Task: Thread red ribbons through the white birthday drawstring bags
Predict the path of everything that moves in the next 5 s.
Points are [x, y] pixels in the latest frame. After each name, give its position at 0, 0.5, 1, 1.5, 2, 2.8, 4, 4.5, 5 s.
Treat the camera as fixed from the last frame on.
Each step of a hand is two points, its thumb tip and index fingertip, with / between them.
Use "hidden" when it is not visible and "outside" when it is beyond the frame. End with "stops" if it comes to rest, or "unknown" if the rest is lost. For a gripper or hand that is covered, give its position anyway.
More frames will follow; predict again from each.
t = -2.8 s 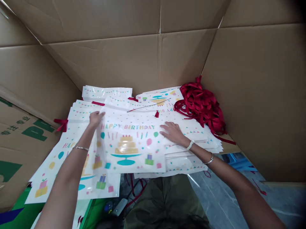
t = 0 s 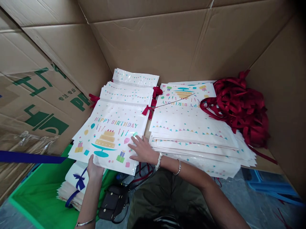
left hand: [95, 153]/[98, 148] [96, 153]/[99, 147] [97, 152]/[98, 151] [97, 151]/[93, 151] unknown
right hand: [130, 158]/[129, 145] [137, 141]/[143, 127] [137, 132]/[143, 120] [139, 132]/[142, 123] [136, 133]/[142, 122] [132, 132]/[140, 120] [137, 139]/[137, 128] stops

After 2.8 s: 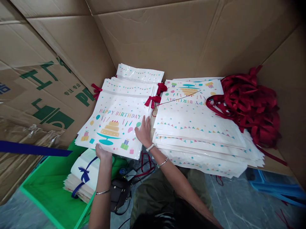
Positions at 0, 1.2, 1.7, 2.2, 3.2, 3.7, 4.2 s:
left hand: [99, 141]/[102, 138] [89, 144]/[92, 140] [90, 143]/[93, 138] [86, 145]/[77, 146] [121, 125]/[107, 119] unknown
right hand: [136, 128]/[144, 116] [141, 135]/[141, 124] [141, 134]/[142, 123] [142, 134]/[142, 123] [139, 131]/[144, 118] [265, 116]/[256, 98] [285, 77]/[277, 76]

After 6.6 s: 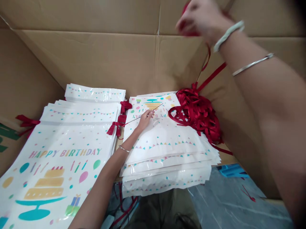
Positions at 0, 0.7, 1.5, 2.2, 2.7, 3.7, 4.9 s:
long red ribbon: [208, 54] [152, 119] [153, 124] [147, 136] [143, 190] [143, 185] [139, 186]
thin metal threading wire: [143, 115] [143, 115] [143, 115] [143, 115] [143, 115] [150, 75] [146, 141]
left hand: [152, 112]/[155, 113] [142, 99]/[142, 105] [142, 98]/[148, 103] [105, 93]/[113, 94] [106, 96]/[111, 98] [117, 95]/[117, 97] [133, 105]/[129, 110]
right hand: [171, 24]/[175, 42] [139, 104]/[145, 106] [141, 108]/[138, 105] [161, 149]/[162, 155] [157, 189]/[158, 199] [147, 69]/[146, 74] [136, 122]/[140, 123]

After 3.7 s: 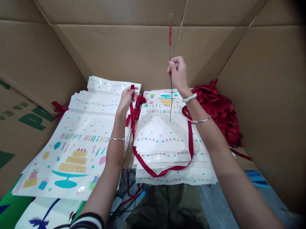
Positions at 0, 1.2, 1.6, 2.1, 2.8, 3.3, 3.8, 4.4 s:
long red ribbon: [155, 175] [152, 175] [152, 176] [152, 176] [152, 176] [152, 175] [151, 175] [150, 167]
thin metal threading wire: [171, 69] [159, 134] [159, 134] [161, 135] [162, 133] [164, 132] [165, 131] [165, 129]
left hand: [136, 88]/[136, 90] [150, 99]/[145, 104] [149, 98]/[144, 103] [150, 100]/[145, 105] [151, 96]/[144, 102] [150, 99]/[146, 102] [150, 96]/[150, 96] [154, 95]/[155, 96]
right hand: [169, 63]/[167, 68] [152, 116]/[155, 117] [153, 116]/[155, 118] [152, 117]/[155, 118] [153, 116]/[155, 118] [155, 115]/[156, 116] [155, 115]/[156, 116] [155, 112]/[155, 113]

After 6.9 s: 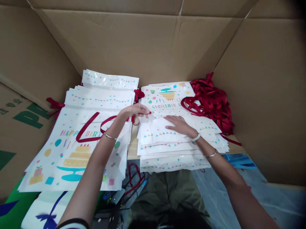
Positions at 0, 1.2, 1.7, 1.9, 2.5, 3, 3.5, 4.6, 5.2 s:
thin metal threading wire: [117, 118] [117, 126] [115, 127] [116, 127] [115, 127] [114, 126] [116, 126] [113, 125] [112, 125]
left hand: [149, 111]/[148, 108] [150, 120]/[148, 122] [150, 119]/[147, 120] [149, 119]/[147, 120] [149, 121]/[146, 122] [148, 123]/[145, 123] [147, 122]/[146, 123] [147, 120]/[147, 122] [148, 123]/[145, 126]
right hand: [166, 127]/[164, 118] [153, 125]/[153, 123] [151, 127]/[149, 124] [157, 126]/[157, 128] [153, 123]/[155, 125] [153, 123]/[153, 125] [153, 123]/[154, 126] [154, 125]/[154, 127] [153, 126]/[155, 127]

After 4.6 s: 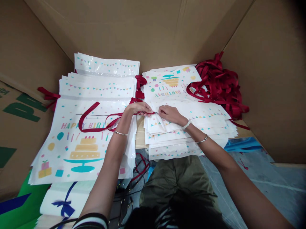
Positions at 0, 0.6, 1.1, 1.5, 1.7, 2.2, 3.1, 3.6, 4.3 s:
left hand: [153, 108]/[152, 110] [154, 111]/[150, 115] [155, 109]/[151, 114] [155, 109]/[151, 114] [156, 110]/[152, 113] [157, 114]/[153, 115] [153, 110]/[148, 114] [153, 109]/[149, 112] [152, 111]/[148, 114]

